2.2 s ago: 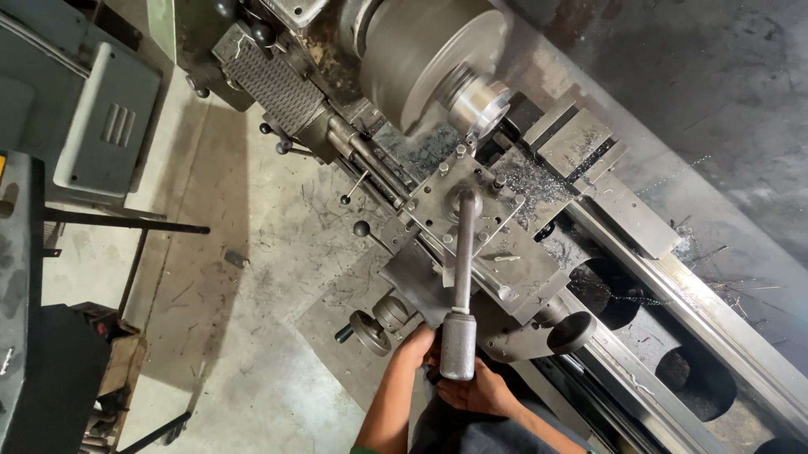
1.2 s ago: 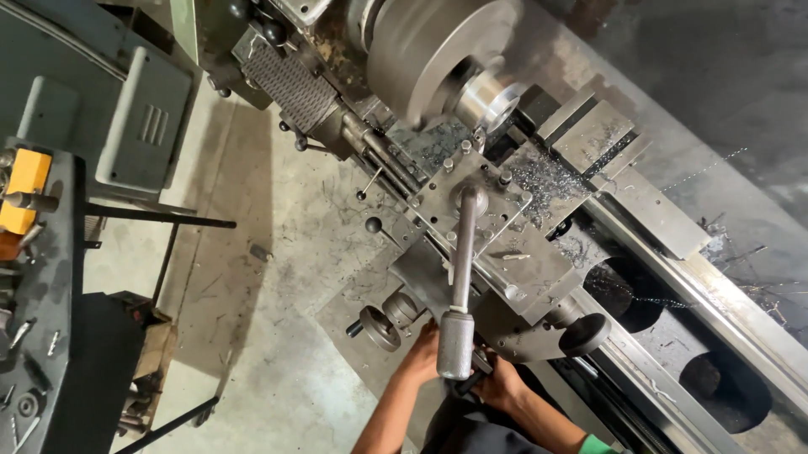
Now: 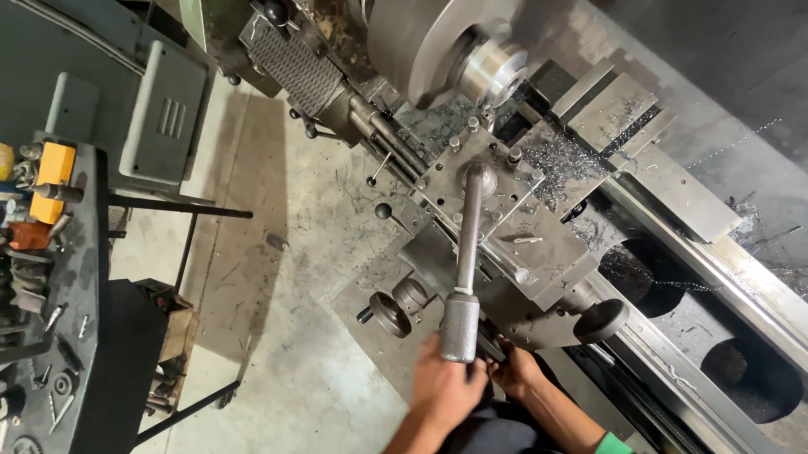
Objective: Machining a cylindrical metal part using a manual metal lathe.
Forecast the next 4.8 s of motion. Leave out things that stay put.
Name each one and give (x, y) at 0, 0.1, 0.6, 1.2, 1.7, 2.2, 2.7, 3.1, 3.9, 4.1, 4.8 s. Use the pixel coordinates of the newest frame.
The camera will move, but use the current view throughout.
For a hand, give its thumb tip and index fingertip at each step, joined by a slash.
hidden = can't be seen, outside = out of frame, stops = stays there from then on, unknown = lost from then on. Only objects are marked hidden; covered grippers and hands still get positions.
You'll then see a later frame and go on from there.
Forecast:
left hand: (477, 365)/(463, 328) (437, 340)/(421, 307) (399, 340)/(388, 288) (486, 359)/(463, 342) (495, 332)/(485, 330) (484, 328)/(478, 330) (484, 308)/(480, 318) (478, 304)/(480, 318) (496, 326)/(459, 308) (494, 321)/(457, 309) (484, 318)/(476, 316)
right hand: (503, 333)/(492, 339) (503, 332)/(496, 340) (493, 330)/(486, 341) (492, 329)/(484, 343) (500, 329)/(487, 347) (503, 327)/(484, 350) (487, 354)/(487, 323) (497, 327)/(484, 327) (507, 323)/(483, 323) (504, 329)/(483, 331) (505, 327)/(482, 338)

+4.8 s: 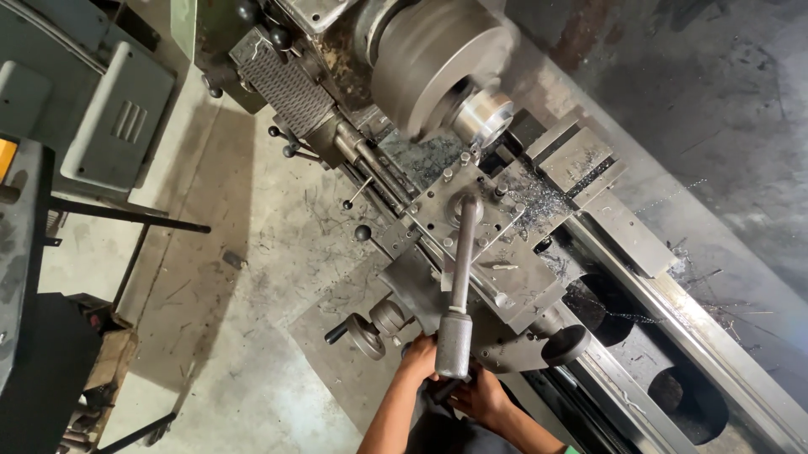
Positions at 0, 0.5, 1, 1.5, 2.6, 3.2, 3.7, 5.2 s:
left hand: (454, 348)/(445, 347) (448, 325)/(446, 346) (441, 326)/(446, 341) (438, 321)/(444, 338) (466, 395)/(443, 346) (375, 352)/(361, 306) (394, 365)/(373, 303) (447, 340)/(452, 348)
right hand: (471, 358)/(448, 369) (474, 356)/(461, 357) (471, 360)/(455, 360) (470, 356)/(454, 357) (472, 379)/(452, 383) (456, 360)/(450, 366) (467, 366)/(457, 371) (470, 353)/(456, 361)

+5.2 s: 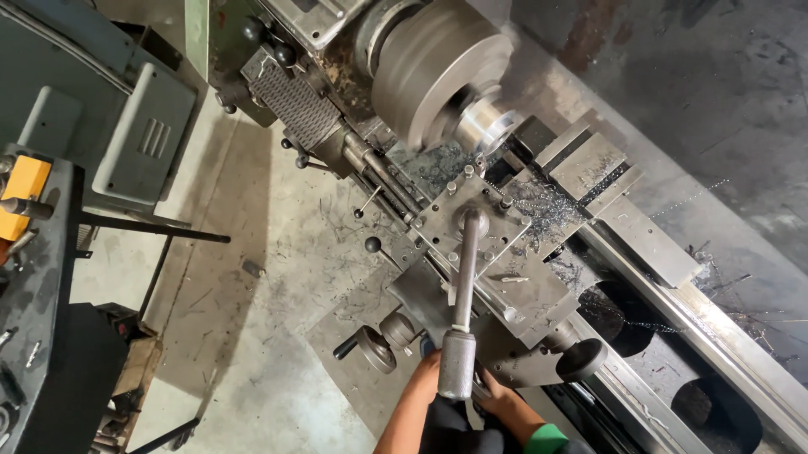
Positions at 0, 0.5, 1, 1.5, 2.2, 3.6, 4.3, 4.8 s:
large dark carriage handwheel: (476, 381) (476, 384) (475, 382) (474, 389) (471, 391) (466, 394) (465, 387) (471, 394)
left hand: (457, 349)/(464, 356) (460, 342)/(447, 341) (483, 377)/(447, 346) (473, 367)/(456, 351) (468, 345)/(461, 351) (457, 368)/(452, 347) (466, 400)/(450, 377) (479, 410)/(456, 360)
right hand: (483, 361)/(469, 368) (484, 366)/(465, 368) (486, 355)/(459, 356) (483, 362)/(463, 372) (477, 370)/(466, 368) (484, 367)/(468, 376) (468, 377)/(455, 374) (483, 387)/(466, 392)

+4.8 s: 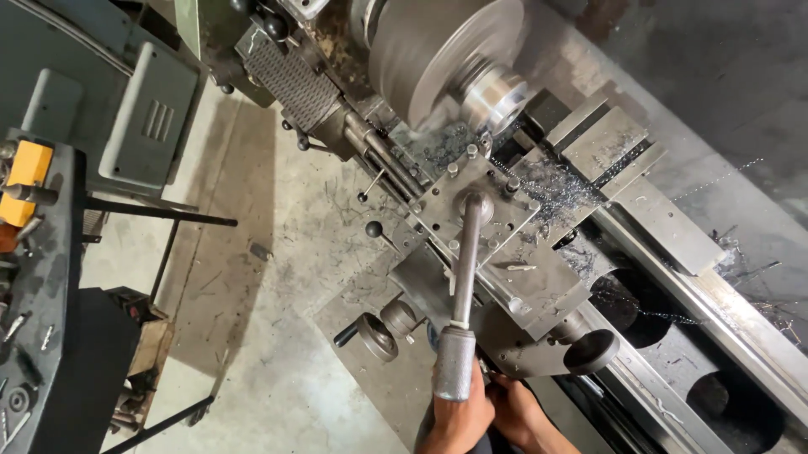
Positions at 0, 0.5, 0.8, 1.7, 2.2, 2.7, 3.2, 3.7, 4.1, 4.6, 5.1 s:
left hand: (494, 394)/(470, 344) (405, 349)/(389, 315) (397, 366)/(384, 307) (506, 384)/(490, 362) (493, 361)/(486, 344) (486, 351)/(481, 346) (487, 350)/(486, 363) (500, 381)/(460, 347) (499, 365)/(472, 354) (484, 360)/(483, 375) (483, 353)/(476, 361)
right hand: (498, 369)/(481, 374) (494, 351)/(485, 357) (498, 363)/(486, 367) (498, 355)/(479, 358) (503, 359)/(484, 365) (488, 365)/(482, 367) (499, 363)/(488, 363) (500, 373)/(482, 367) (498, 398)/(485, 392) (510, 420)/(499, 409) (510, 404)/(494, 389)

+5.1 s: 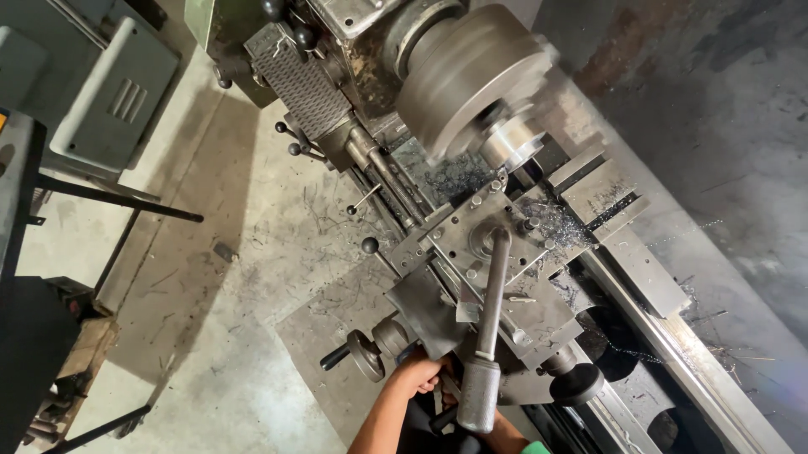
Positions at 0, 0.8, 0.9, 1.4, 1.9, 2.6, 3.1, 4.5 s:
large dark carriage handwheel: (449, 396) (459, 393) (460, 394) (456, 383) (460, 388) (467, 390) (474, 389) (451, 395)
left hand: (449, 364)/(442, 371) (450, 367)/(442, 371) (448, 365)/(440, 365) (454, 366)/(435, 362) (475, 395)/(458, 357) (389, 357)/(381, 332) (382, 375)/(373, 323) (458, 359)/(443, 380)
right hand: (469, 415)/(454, 400) (460, 426)/(448, 434) (461, 403)/(447, 414) (461, 398)/(458, 394) (469, 377)/(454, 384) (464, 383)/(443, 386) (465, 426)/(444, 429) (461, 410)/(449, 413)

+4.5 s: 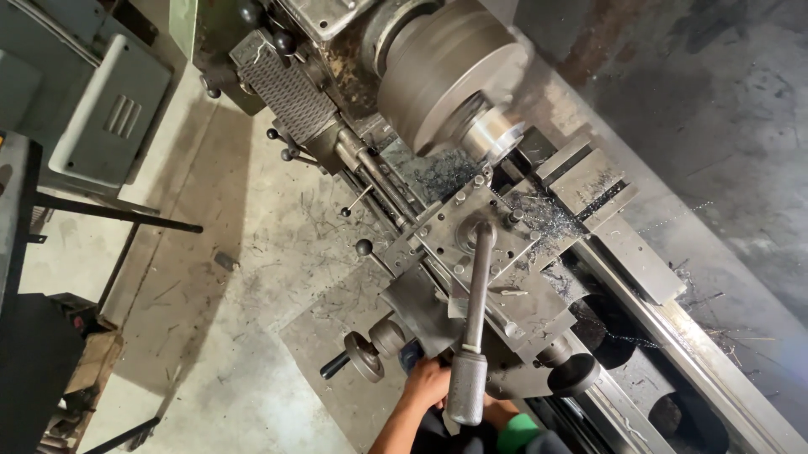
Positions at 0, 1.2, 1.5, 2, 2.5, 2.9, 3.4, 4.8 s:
large dark carriage handwheel: (457, 400) (457, 396) (454, 397) (451, 391) (451, 390) (450, 385) (457, 386) (461, 386)
left hand: (462, 363)/(448, 385) (468, 370)/(445, 362) (459, 361)/(453, 371) (450, 360)/(455, 368) (451, 342)/(451, 359) (447, 331)/(449, 352) (447, 358)/(441, 351) (372, 363)/(355, 305)
right hand: (468, 415)/(456, 418) (470, 381)/(457, 384) (466, 379)/(452, 389) (472, 386)/(457, 390) (479, 390)/(464, 396) (477, 386)/(462, 393) (462, 369)/(452, 370) (470, 394)/(461, 390)

